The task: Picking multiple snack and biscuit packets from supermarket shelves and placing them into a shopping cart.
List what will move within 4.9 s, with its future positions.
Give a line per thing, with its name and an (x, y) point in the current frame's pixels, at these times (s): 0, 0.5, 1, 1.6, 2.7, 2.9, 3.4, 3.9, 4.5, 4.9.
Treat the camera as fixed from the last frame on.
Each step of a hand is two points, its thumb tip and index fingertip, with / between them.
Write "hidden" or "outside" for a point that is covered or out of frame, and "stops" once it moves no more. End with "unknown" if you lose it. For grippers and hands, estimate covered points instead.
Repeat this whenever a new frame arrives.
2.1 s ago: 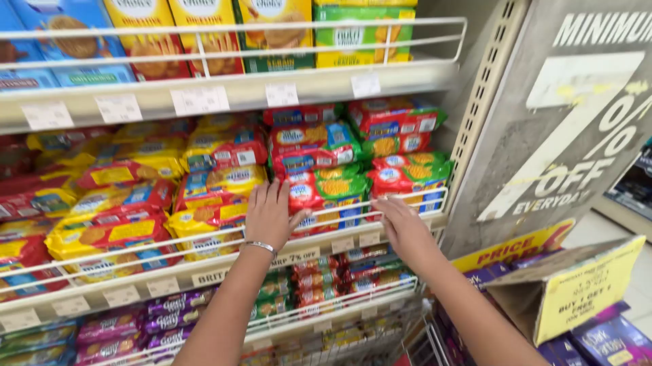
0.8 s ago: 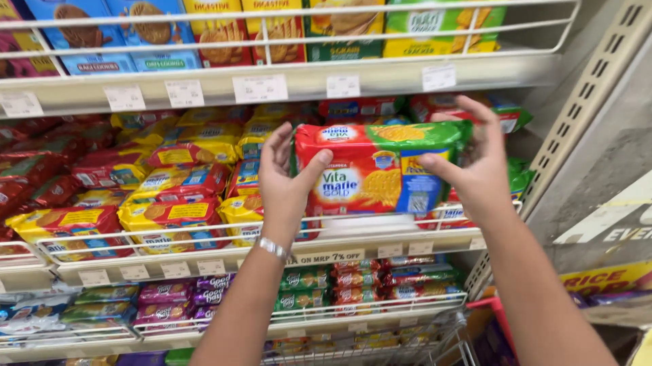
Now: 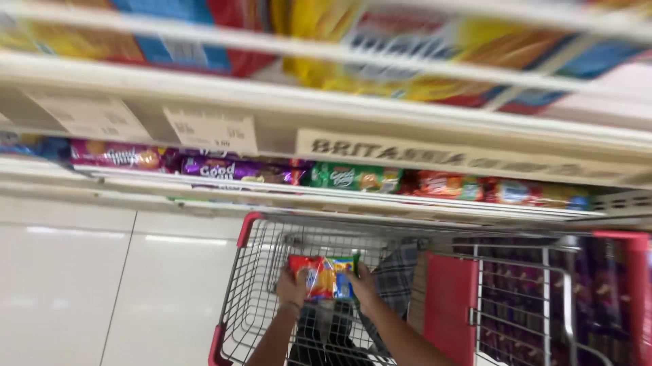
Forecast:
red-green Vita Marie biscuit packet: (324, 277) (323, 266) (326, 310) (326, 310) (326, 310) (326, 310) hidden hidden hidden hidden
red-green Vita Marie biscuit packet: outside outside outside outside hidden (501, 274) (329, 278) (328, 267) hidden hidden
left hand: (304, 269)/(287, 262) (311, 266)/(289, 255) (380, 256)/(373, 232) outside outside (428, 289)/(400, 248) (304, 272)/(294, 270) (321, 262)/(301, 244) outside unknown
right hand: (346, 271)/(349, 262) (342, 279)/(355, 254) (392, 252)/(396, 236) outside outside (543, 278)/(571, 255) (348, 284)/(360, 270) (346, 266)/(354, 245) outside unknown

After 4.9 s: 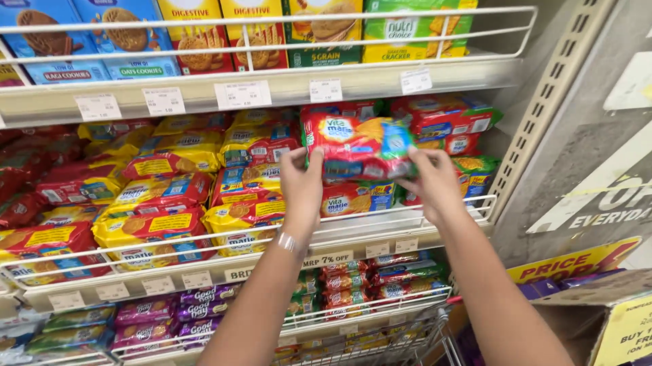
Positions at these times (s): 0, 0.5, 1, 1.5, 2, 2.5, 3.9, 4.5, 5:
red-green Vita Marie biscuit packet: (359, 145) outside outside outside hidden hidden hidden hidden hidden
red-green Vita Marie biscuit packet: (357, 198) (357, 198) (357, 198) (357, 198) (362, 182) (390, 213) outside hidden hidden
left hand: (318, 150)/(308, 150) outside outside (325, 334)/(307, 313) (334, 196)/(339, 159) (353, 252)/(310, 190) (350, 221)/(347, 201) (336, 152)/(306, 143) (333, 159)/(312, 142)
right hand: (412, 149)/(416, 152) outside outside (382, 296)/(381, 286) (383, 194)/(383, 151) (431, 235)/(492, 168) (382, 190)/(383, 188) (392, 148)/(393, 157) (406, 155)/(398, 159)

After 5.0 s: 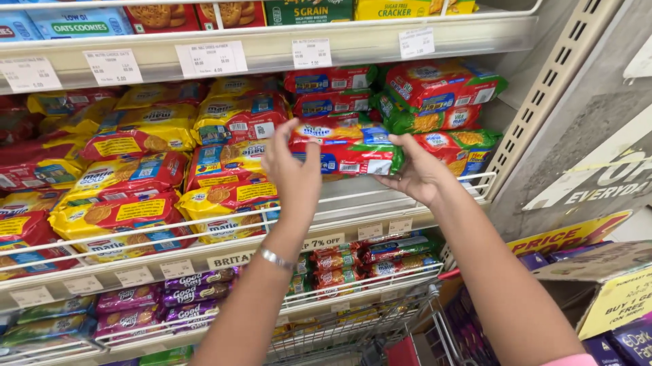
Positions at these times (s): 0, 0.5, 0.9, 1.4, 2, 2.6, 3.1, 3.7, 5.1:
red-green Vita Marie biscuit packet: (344, 148) (309, 357) outside outside outside outside outside outside hidden
red-green Vita Marie biscuit packet: (339, 171) (339, 171) (339, 171) (339, 171) (339, 153) (344, 163) (342, 156) (367, 266) hidden
red-green Vita Marie biscuit packet: (444, 85) (444, 85) (444, 85) (444, 85) (444, 85) (444, 85) (444, 85) (444, 85) (438, 103)
left hand: (314, 142)/(291, 123) outside outside (333, 248)/(332, 231) (331, 154)/(310, 154) (332, 162)/(305, 156) (331, 154)/(313, 158) (323, 265)/(293, 234) (410, 103)/(379, 109)
right hand: (394, 138)/(384, 142) (358, 361)/(360, 328) outside (370, 197)/(365, 186) (361, 151)/(372, 145) (362, 152)/(380, 156) (355, 144)/(369, 160) (415, 295)/(426, 262) (470, 107)/(491, 95)

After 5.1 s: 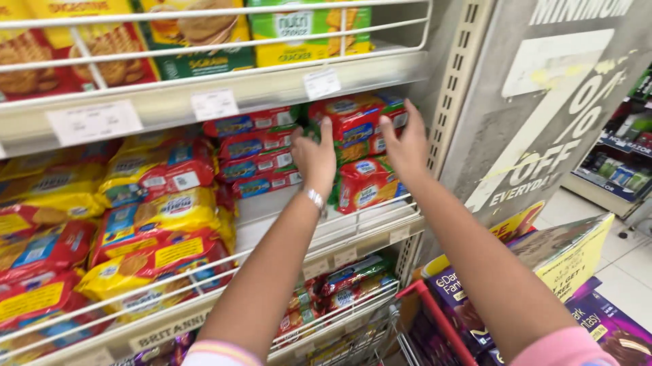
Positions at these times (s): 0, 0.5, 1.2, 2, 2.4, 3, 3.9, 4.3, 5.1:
red-green Vita Marie biscuit packet: (357, 117) (356, 111) outside outside hidden hidden hidden hidden hidden
red-green Vita Marie biscuit packet: (362, 149) (362, 149) (362, 149) (362, 149) (352, 125) (330, 129) outside outside outside
red-green Vita Marie biscuit packet: (369, 183) (369, 183) (369, 183) (369, 183) (369, 183) (369, 183) (369, 183) (369, 183) (381, 151)
left hand: (329, 120)/(301, 129) (340, 120)/(333, 131) outside outside (315, 163)/(300, 160) (298, 162)/(286, 148) outside outside (369, 172)/(347, 130)
right hand: (389, 116)/(407, 102) (364, 114)/(415, 104) outside/(334, 353) outside/(321, 349) (373, 140)/(385, 119) (395, 131)/(402, 119) outside outside (390, 165)/(376, 129)

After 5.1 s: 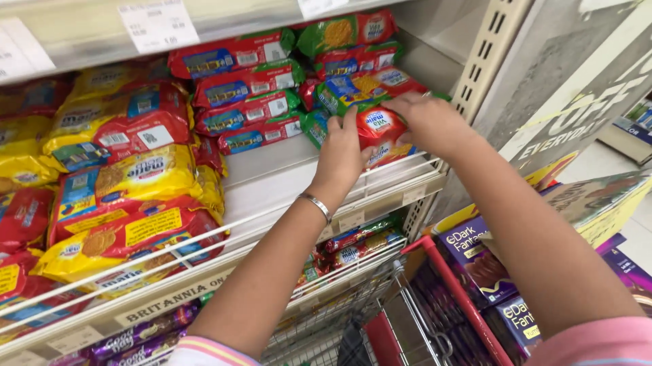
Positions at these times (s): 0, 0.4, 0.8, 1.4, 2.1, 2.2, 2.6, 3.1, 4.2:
red-green Vita Marie biscuit packet: (392, 132) (400, 149) (380, 357) outside (354, 341) (354, 341) hidden hidden hidden
red-green Vita Marie biscuit packet: (367, 89) (367, 89) (367, 89) (367, 89) (367, 89) (367, 89) (361, 111) (372, 129) outside
left hand: (376, 155)/(353, 105) (365, 175)/(369, 125) (362, 362)/(357, 318) outside (396, 275)/(373, 256) (413, 253)/(388, 222) (331, 111)/(327, 113) (320, 114)/(310, 113) outside/(356, 347)
right hand: (401, 146)/(388, 103) (412, 164)/(429, 111) outside/(387, 329) outside/(368, 364) (383, 275)/(374, 259) (395, 243)/(390, 223) (398, 96)/(413, 89) (440, 135)/(435, 128) outside

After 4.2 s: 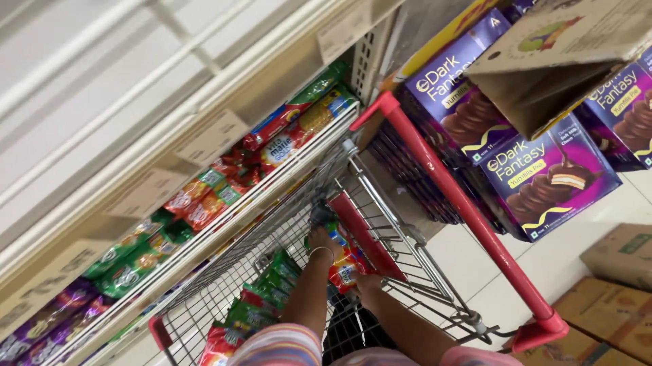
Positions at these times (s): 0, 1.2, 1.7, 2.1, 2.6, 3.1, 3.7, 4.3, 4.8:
red-green Vita Marie biscuit packet: (341, 259) hidden hidden (253, 312) hidden hidden hidden hidden hidden
red-green Vita Marie biscuit packet: hidden outside outside (295, 157) (339, 242) (325, 233) (327, 264) stops
dark grey plaid cloth: (322, 211) (322, 211) (322, 211) (322, 211) (322, 211) (319, 198) (322, 198) (325, 170) (310, 145)
left hand: (338, 245)/(319, 226) outside outside (254, 197)/(190, 127) (323, 216)/(313, 219) (319, 196)/(305, 188) (326, 203)/(323, 205) (343, 181)/(341, 183) (24, 139)/outside
right hand: (350, 273)/(357, 276) outside outside (346, 191)/(361, 147) (347, 257)/(352, 256) (324, 258)/(342, 221) (342, 229)/(343, 206) (334, 216)/(338, 205) (352, 60)/(328, 31)

